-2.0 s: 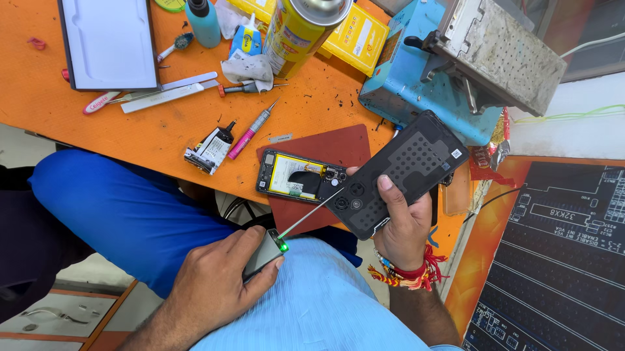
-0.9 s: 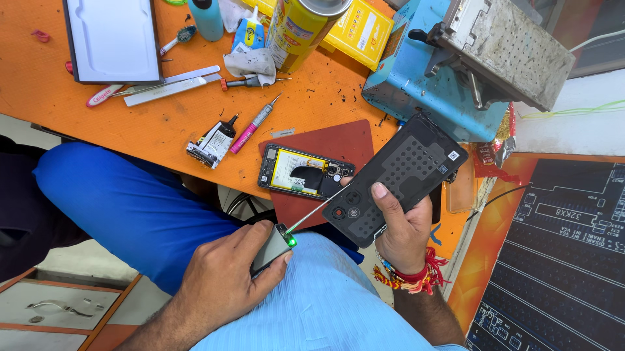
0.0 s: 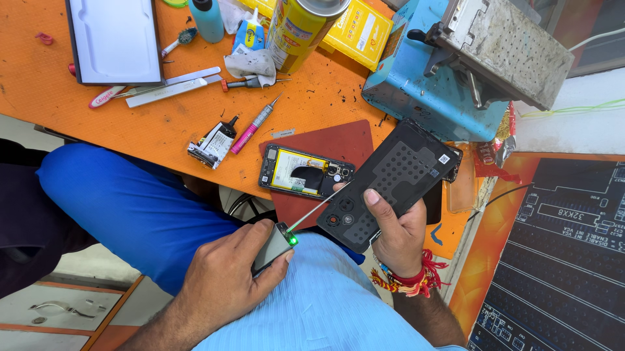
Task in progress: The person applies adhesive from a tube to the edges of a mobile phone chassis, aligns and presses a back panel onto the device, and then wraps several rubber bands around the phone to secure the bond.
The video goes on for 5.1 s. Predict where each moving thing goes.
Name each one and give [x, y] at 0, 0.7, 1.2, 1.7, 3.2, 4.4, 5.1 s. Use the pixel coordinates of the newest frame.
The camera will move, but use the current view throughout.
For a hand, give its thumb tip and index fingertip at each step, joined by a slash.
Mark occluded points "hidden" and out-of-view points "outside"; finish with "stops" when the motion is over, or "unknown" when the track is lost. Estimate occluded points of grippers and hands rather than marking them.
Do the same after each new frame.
grey electric glue remover tool: [273, 247] [275, 246] [275, 245] [275, 244] [271, 235] [270, 233] [258, 229]
black phone back panel: [389, 185] [392, 186] [387, 188] [377, 195] [352, 214] [349, 213] [358, 212]
left hand: [287, 259]/[269, 224] [290, 258]/[271, 225] [290, 256]/[271, 223] [289, 255]/[269, 221] [287, 242]/[266, 209] [287, 241]/[265, 207] [279, 234]/[258, 200]
right hand: [372, 194]/[363, 184] [375, 196]/[366, 181] [373, 200]/[370, 188] [361, 207]/[358, 185] [339, 231]/[334, 218] [335, 231]/[330, 220] [343, 226]/[340, 214]

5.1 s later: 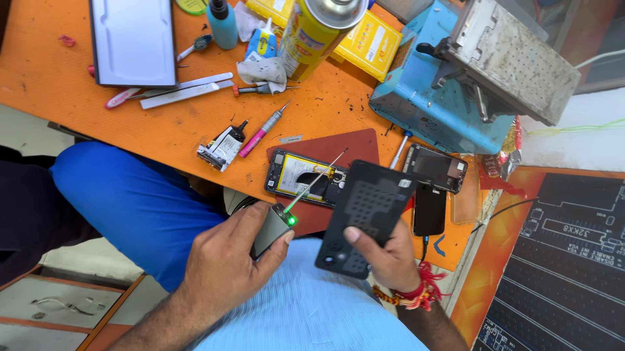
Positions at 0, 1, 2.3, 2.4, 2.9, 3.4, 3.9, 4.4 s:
grey electric glue remover tool: [272, 230] [212, 115] [182, 132] stops
black phone back panel: [365, 218] [320, 122] [338, 134] stops
blue and white adhesive tube: [262, 45] [262, 45] [262, 45] [262, 45] [258, 52] [252, 64] [345, 182] [340, 216]
left hand: [288, 237]/[268, 203] [224, 131]/[212, 96] [227, 106]/[217, 79] [251, 73]/[243, 44] [256, 40]/[254, 33] [253, 64]/[249, 44] [343, 200]/[352, 156] [335, 203]/[332, 189]
right hand: [350, 232]/[347, 220] [339, 139]/[332, 92] [388, 313]/[393, 309] [418, 302]/[422, 296] [417, 253]/[417, 246] [390, 219]/[396, 201] [347, 191]/[362, 167] [338, 234]/[354, 219]

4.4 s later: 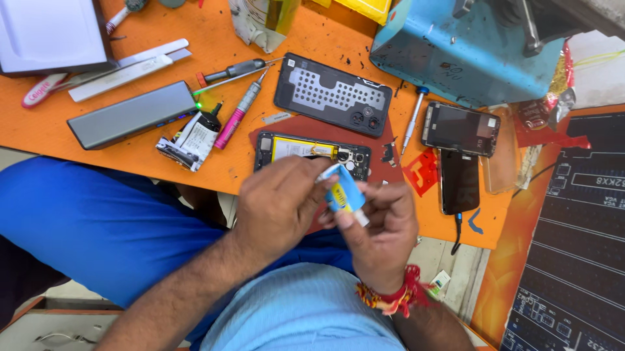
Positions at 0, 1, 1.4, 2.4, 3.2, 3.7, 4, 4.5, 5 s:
blue and white adhesive tube: [344, 192] [310, 212] [301, 201] [315, 237] [301, 204] [300, 201] [297, 197] [299, 198] [294, 195]
left hand: [335, 177]/[329, 160] [305, 202]/[316, 223] [290, 188]/[310, 215] [325, 258]/[291, 230] [295, 199]/[303, 218] [295, 191]/[297, 222] [294, 184]/[294, 220] [296, 186]/[293, 223] [288, 183]/[293, 215]
right hand: [344, 213]/[361, 193] [323, 237]/[334, 201] [330, 221]/[338, 205] [340, 223]/[342, 217] [339, 220]/[344, 209] [335, 218]/[341, 208] [329, 208]/[337, 205] [333, 212]/[340, 206] [364, 219]/[370, 218]

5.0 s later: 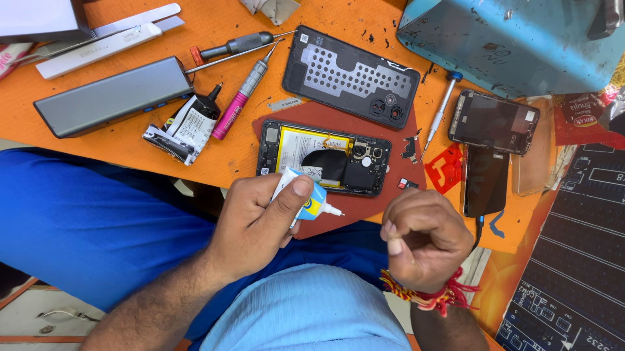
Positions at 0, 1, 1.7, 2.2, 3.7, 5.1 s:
blue and white adhesive tube: [306, 198] [330, 254] [383, 126] [382, 125] [364, 120] [323, 115]
left hand: [300, 184]/[303, 220] [353, 281]/[314, 251] [410, 140]/[366, 143] [406, 141]/[365, 141] [390, 137]/[345, 133] [348, 128]/[327, 110]
right hand: [387, 230]/[393, 229] [334, 263]/[339, 230] [237, 267]/[234, 255] [236, 290]/[240, 282] [421, 135]/[423, 123] [426, 131]/[423, 129]

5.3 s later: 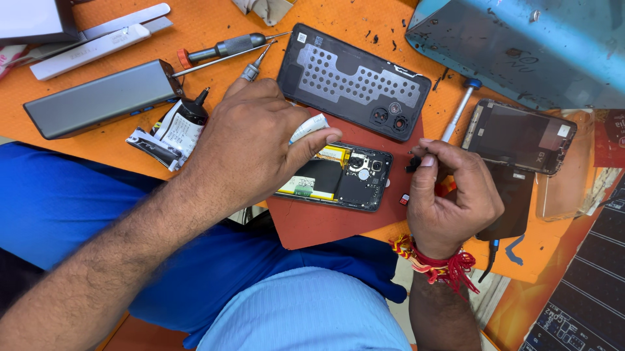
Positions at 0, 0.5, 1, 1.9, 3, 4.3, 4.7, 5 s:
blue and white adhesive tube: [310, 128] [292, 124] [272, 119] [238, 120] [226, 157] [227, 200] [234, 205] [244, 207]
left hand: [334, 143]/[310, 126] [318, 139]/[289, 132] [300, 136]/[271, 129] [268, 127]/[236, 120] [257, 161]/[225, 166] [253, 200]/[221, 203] [261, 206]/[227, 207] [270, 209]/[236, 209]

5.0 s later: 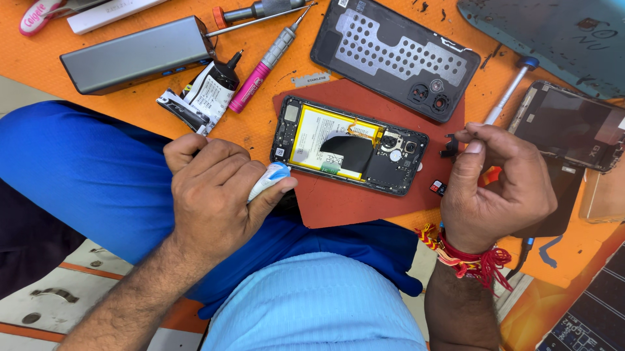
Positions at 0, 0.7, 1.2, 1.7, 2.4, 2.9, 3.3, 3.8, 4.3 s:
blue and white adhesive tube: [270, 179] [296, 184] [317, 189] [331, 193] [353, 199] [367, 200] [376, 201] [385, 202] [391, 192]
left hand: [297, 184]/[261, 182] [323, 190]/[288, 183] [340, 199]/[305, 191] [353, 208]/[320, 193] [372, 212]/[336, 201] [384, 215]/[352, 197] [392, 220]/[361, 196] [398, 222]/[368, 199] [404, 213]/[375, 189]
right hand: [482, 136]/[475, 132] [482, 137]/[481, 133] [485, 143]/[480, 137] [485, 145]/[480, 137] [493, 136]/[490, 134] [497, 133]/[493, 133] [501, 131]/[502, 125] [499, 128]/[502, 120] [497, 133]/[503, 123]

